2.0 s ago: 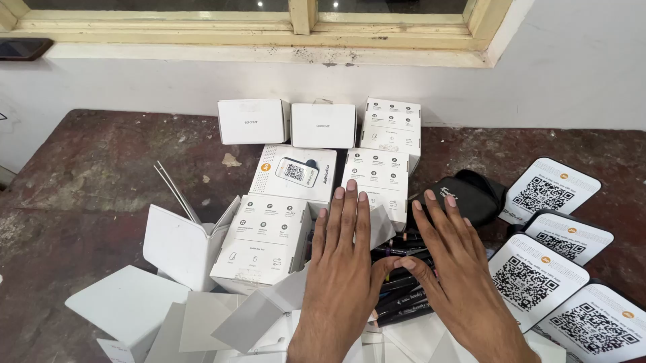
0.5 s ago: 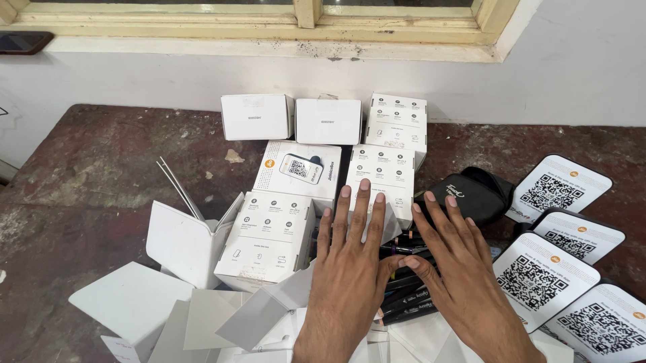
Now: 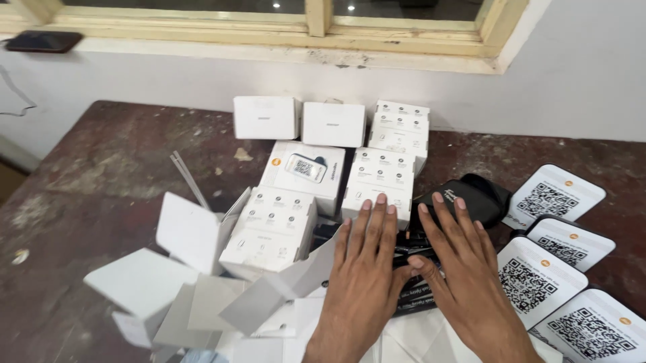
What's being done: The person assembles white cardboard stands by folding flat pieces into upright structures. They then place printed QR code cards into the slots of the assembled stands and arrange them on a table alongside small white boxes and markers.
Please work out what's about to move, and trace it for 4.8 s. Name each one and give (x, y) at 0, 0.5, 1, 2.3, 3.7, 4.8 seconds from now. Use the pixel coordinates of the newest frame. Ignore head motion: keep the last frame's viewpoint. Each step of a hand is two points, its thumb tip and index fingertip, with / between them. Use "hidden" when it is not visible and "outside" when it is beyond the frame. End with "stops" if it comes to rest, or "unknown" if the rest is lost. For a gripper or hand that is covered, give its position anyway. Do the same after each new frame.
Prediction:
white QR speaker box: (333, 124) (333, 124) (333, 124) (333, 124) (333, 124) (326, 113)
flat white cardboard insert: (308, 272) (308, 272) (319, 279) (402, 295) (379, 274) (379, 274)
left hand: (416, 266)/(388, 210) (430, 303)/(433, 282) (368, 303)/(382, 262) (370, 275)/(351, 234) (285, 195)/(267, 175) (298, 145)/(296, 124)
right hand: (412, 257)/(422, 205) (444, 305)/(440, 279) (440, 330)/(437, 306) (437, 291)/(472, 256) (309, 207)/(315, 184) (340, 111)/(347, 74)

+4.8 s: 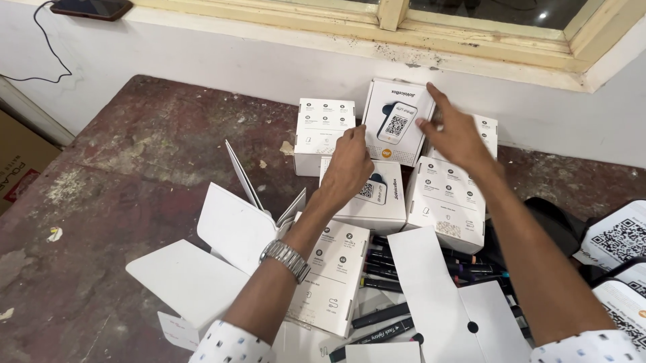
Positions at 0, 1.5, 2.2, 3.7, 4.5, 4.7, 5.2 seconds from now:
white QR speaker box: (324, 131) (318, 128) (323, 108) (333, 112) (331, 114) (334, 118) (328, 119)
white QR speaker box: (397, 121) (382, 131) (382, 131) (389, 124) (389, 123) (390, 128) (389, 130)
left hand: (360, 153)/(359, 129) (308, 147)/(278, 118) (274, 102)/(263, 85) (307, 148)/(318, 105) (315, 124)/(319, 117) (311, 139)/(318, 102) (434, 224)/(425, 186)
right hand: (416, 121)/(430, 81) (378, 157)/(373, 134) (364, 94)/(382, 77) (386, 151)/(393, 131) (388, 149)/(395, 129) (395, 145)/(401, 124) (428, 227)/(467, 190)

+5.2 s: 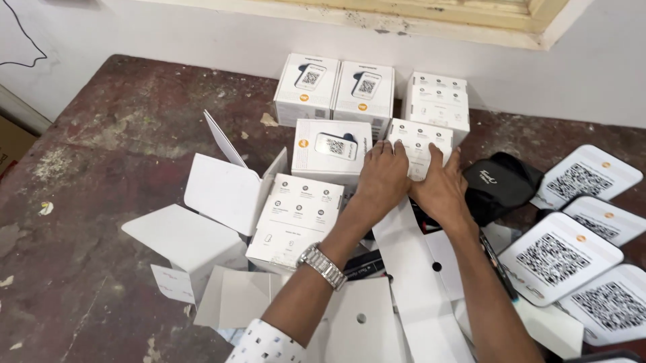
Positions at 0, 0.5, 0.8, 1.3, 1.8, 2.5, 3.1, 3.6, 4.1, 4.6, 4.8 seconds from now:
white QR speaker box: (438, 103) (438, 103) (438, 103) (441, 97) (436, 96) (430, 156) (473, 62) (429, 94) (416, 93) stops
white QR speaker box: (418, 151) (434, 160) (439, 164) (431, 164) (431, 164) (432, 161) (433, 156) (415, 142) stops
left hand: (405, 175)/(395, 140) (424, 183)/(408, 153) (417, 173)/(410, 153) (416, 120)/(413, 109) (387, 124)/(398, 107) (400, 144)/(386, 135) (420, 135)/(407, 108) (382, 129)/(381, 129) (360, 125)/(351, 105) (335, 110)/(323, 90) (309, 105)/(279, 77)
right hand: (400, 180)/(435, 143) (425, 184)/(457, 159) (451, 165)/(478, 148) (461, 119)/(463, 121) (492, 137)/(487, 120) (476, 181)/(470, 163) (498, 84)/(507, 63) (447, 110)/(449, 106) (433, 110)/(434, 115) (415, 114)/(441, 96) (403, 118)/(420, 100)

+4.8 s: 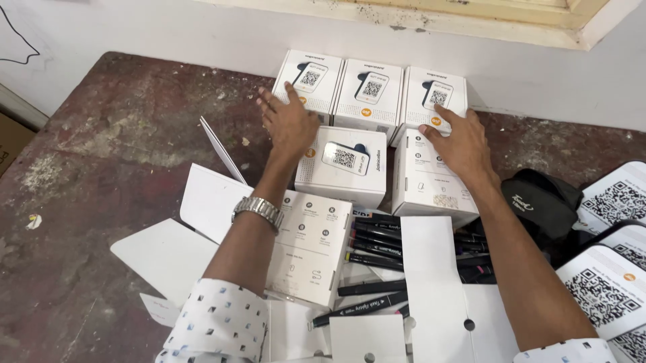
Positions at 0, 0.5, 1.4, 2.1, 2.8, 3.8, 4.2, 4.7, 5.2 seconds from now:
white QR speaker box: (433, 174) (433, 174) (433, 174) (433, 174) (433, 174) (433, 174) (433, 174) (478, 208) (486, 183)
left hand: (315, 112)/(283, 81) (315, 115)/(287, 87) (327, 113)/(293, 83) (316, 116)/(332, 90) (344, 118)/(350, 99) (301, 101)/(279, 85) (352, 116)/(332, 80) (436, 217)/(418, 187) (443, 202)/(400, 189)
right hand: (421, 130)/(440, 108) (407, 127)/(426, 107) (415, 146)/(415, 98) (388, 122)/(391, 98) (399, 128)/(390, 103) (402, 117)/(428, 99) (436, 117)/(459, 97) (459, 204)/(505, 189) (467, 211)/(497, 177)

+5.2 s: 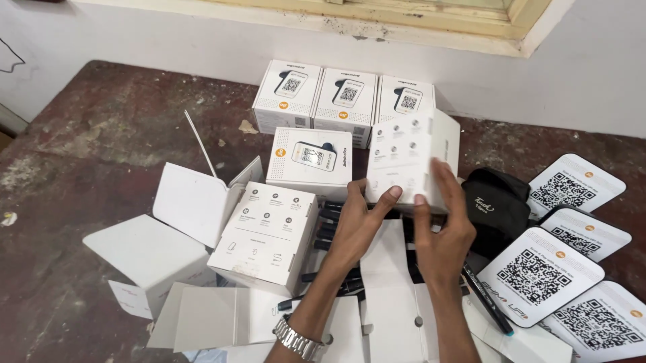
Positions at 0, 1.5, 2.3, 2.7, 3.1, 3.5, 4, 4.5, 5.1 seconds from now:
white QR speaker box: (412, 161) (382, 140) (411, 158) (464, 151) (430, 178) (405, 173) (409, 176) (408, 175) (410, 184)
bunch of black markers: (331, 227) (331, 227) (331, 227) (387, 216) (375, 233) (379, 239) (386, 243) (390, 242) (340, 252)
left hand: (397, 191)/(365, 184) (397, 213)/(385, 182) (352, 164)/(356, 156) (391, 208)/(379, 191) (386, 219)/(379, 214) (392, 233)/(382, 225) (392, 221)/(380, 228) (391, 225)/(382, 225) (381, 205)/(381, 180)
right hand: (417, 198)/(441, 165) (439, 192)/(447, 164) (458, 188)/(426, 179) (502, 182)/(472, 169) (469, 192)/(461, 181) (448, 175)/(439, 174) (429, 195)/(440, 181) (411, 204)/(431, 179) (415, 217)/(428, 179)

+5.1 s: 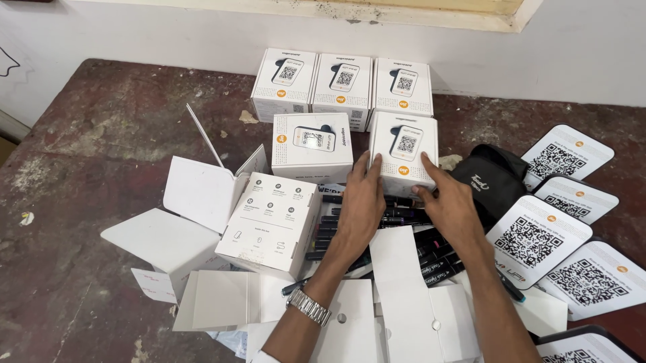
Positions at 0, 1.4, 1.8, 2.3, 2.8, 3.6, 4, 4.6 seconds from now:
white QR speaker box: (403, 151) (344, 151) stops
white QR speaker box: (312, 144) (313, 146) (321, 133) (343, 134) (362, 105) (334, 133) (330, 138) (330, 131)
bunch of black markers: (389, 217) (389, 217) (389, 217) (389, 217) (346, 222) (346, 217) (347, 218) (341, 218)
left hand: (379, 178)/(377, 154) (293, 177)/(277, 145) (287, 153)/(283, 144) (301, 173)/(307, 171) (332, 189)/(339, 173) (324, 206)/(323, 211) (329, 209)/(328, 206) (321, 180)/(337, 173)
right hand: (412, 187)/(423, 150) (347, 176)/(358, 155) (351, 138)/(367, 117) (347, 127)/(380, 98) (387, 110)/(406, 75) (357, 121)/(359, 86) (320, 165)/(341, 113) (335, 171)/(342, 120)

